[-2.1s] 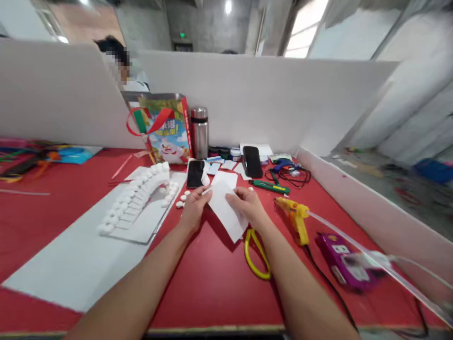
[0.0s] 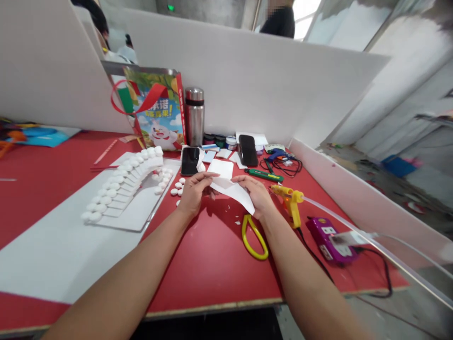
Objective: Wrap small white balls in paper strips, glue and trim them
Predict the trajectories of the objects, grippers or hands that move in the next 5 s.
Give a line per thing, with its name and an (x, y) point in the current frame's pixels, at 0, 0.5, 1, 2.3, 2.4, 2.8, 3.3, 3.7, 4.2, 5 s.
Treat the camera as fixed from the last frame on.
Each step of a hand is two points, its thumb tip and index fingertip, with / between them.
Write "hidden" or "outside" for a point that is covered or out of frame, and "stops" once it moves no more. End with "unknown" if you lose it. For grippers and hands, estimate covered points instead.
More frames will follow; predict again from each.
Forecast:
white paper strip: (234, 192) (232, 198) (233, 201) (236, 203) (236, 210) (239, 216) (236, 205) (240, 209) (247, 209) (228, 191)
left hand: (215, 179)/(219, 176) (219, 179)/(217, 177) (222, 179)/(221, 179) (220, 187)/(222, 184) (217, 188)/(219, 187) (225, 195)/(226, 196) (220, 191)/(224, 186) (226, 190)/(223, 191) (228, 194)/(229, 196) (228, 192)/(224, 200)
right hand: (238, 184)/(233, 181) (236, 182)/(232, 186) (227, 190)/(228, 188) (235, 195)/(238, 188) (237, 188)/(237, 191) (222, 190)/(221, 198) (221, 194)/(228, 200) (221, 196)/(226, 202) (228, 193)/(231, 201) (231, 193)/(236, 201)

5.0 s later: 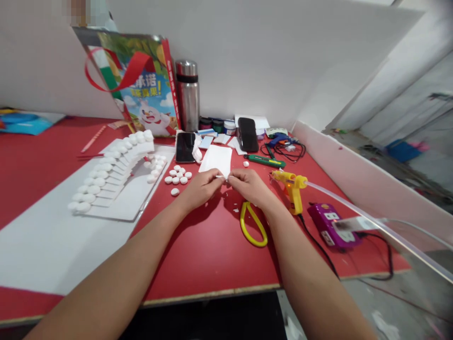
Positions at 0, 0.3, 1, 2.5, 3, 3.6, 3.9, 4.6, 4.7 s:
white paper strip: (225, 178) (223, 179) (224, 179) (226, 176) (224, 175) (223, 179) (234, 191) (241, 196) (241, 197)
left hand: (225, 178)/(221, 187) (224, 181)/(222, 187) (222, 176)/(218, 186) (223, 179)/(221, 187) (218, 169)/(220, 185) (223, 175)/(220, 183) stops
right hand: (229, 179)/(234, 188) (226, 180)/(230, 189) (229, 179)/(234, 187) (227, 177)/(230, 186) (228, 173)/(232, 184) (225, 177)/(228, 187) (228, 167)/(230, 183) (225, 173)/(229, 177) (223, 175)/(230, 179)

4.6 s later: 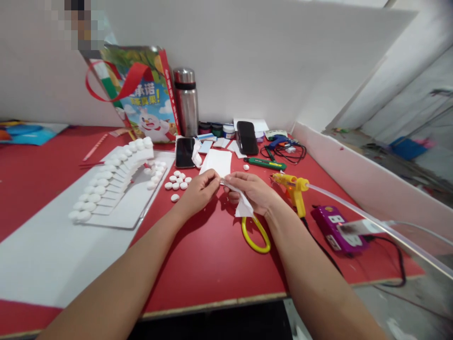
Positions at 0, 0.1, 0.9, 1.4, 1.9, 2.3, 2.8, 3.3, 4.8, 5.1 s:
white paper strip: (241, 201) (241, 201) (243, 208) (242, 201) (241, 207) (239, 202) (241, 201) (241, 200) (243, 200) (230, 184)
left hand: (221, 179)/(216, 188) (221, 179)/(217, 188) (222, 183)/(220, 189) (222, 180)/(221, 188) (222, 182)/(221, 189) (222, 178)/(223, 184) (222, 181)/(226, 179) (225, 180)/(230, 176) (222, 176)/(223, 175) (223, 177)/(222, 175)

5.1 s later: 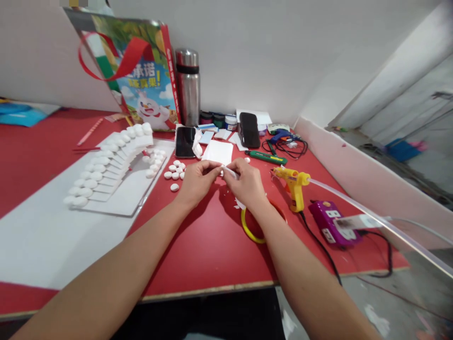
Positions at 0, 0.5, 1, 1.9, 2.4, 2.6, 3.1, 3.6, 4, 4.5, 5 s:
white paper strip: (232, 176) (243, 191) (241, 199) (242, 199) (238, 197) (240, 197) (240, 190) (242, 189) (234, 192) (240, 190) (234, 191)
left hand: (225, 168)/(224, 167) (226, 168)/(225, 166) (226, 169)/(225, 167) (226, 169)/(231, 170) (224, 168)/(231, 163) (226, 169)/(236, 167) (222, 167)/(226, 168) (224, 167)/(223, 166) (222, 166)/(227, 166) (227, 168)/(232, 167) (221, 164)/(227, 168)
right hand: (223, 171)/(227, 173) (228, 166)/(227, 170) (223, 169)/(229, 174) (223, 169)/(228, 173) (223, 164)/(228, 171) (224, 163)/(230, 170) (228, 160)/(229, 168) (224, 168)/(229, 171) (222, 166)/(226, 168) (224, 167)/(229, 168) (220, 167)/(225, 170)

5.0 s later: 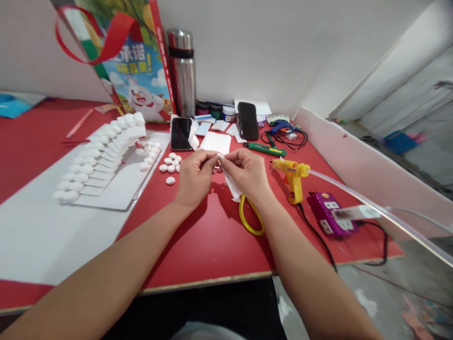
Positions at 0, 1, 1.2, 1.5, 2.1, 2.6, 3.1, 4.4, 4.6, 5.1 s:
white paper strip: (231, 183) (234, 173) (233, 171) (230, 162) (235, 172) (223, 158) (226, 159) stops
right hand: (216, 158)/(222, 161) (229, 144)/(222, 157) (221, 158)/(225, 160) (220, 155)/(226, 160) (224, 155)/(221, 162) stops

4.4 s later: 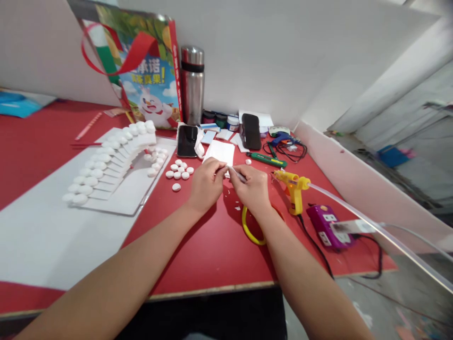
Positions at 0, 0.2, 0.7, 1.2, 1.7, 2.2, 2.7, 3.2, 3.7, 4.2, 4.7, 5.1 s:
white paper strip: (233, 173) (232, 171) (235, 170) (235, 172) (240, 183) (229, 170) (230, 169) (232, 169) (238, 176) (233, 169) stops
left hand: (226, 166)/(228, 171) (227, 166)/(230, 168) (229, 168)/(236, 168) (232, 171)/(235, 171) (228, 169)/(232, 170) (225, 168)/(229, 167) (228, 167)/(232, 163) (231, 170)/(237, 170) (227, 167)/(232, 166) (232, 168)/(232, 167) (229, 168)/(233, 162) (232, 170)/(234, 168)

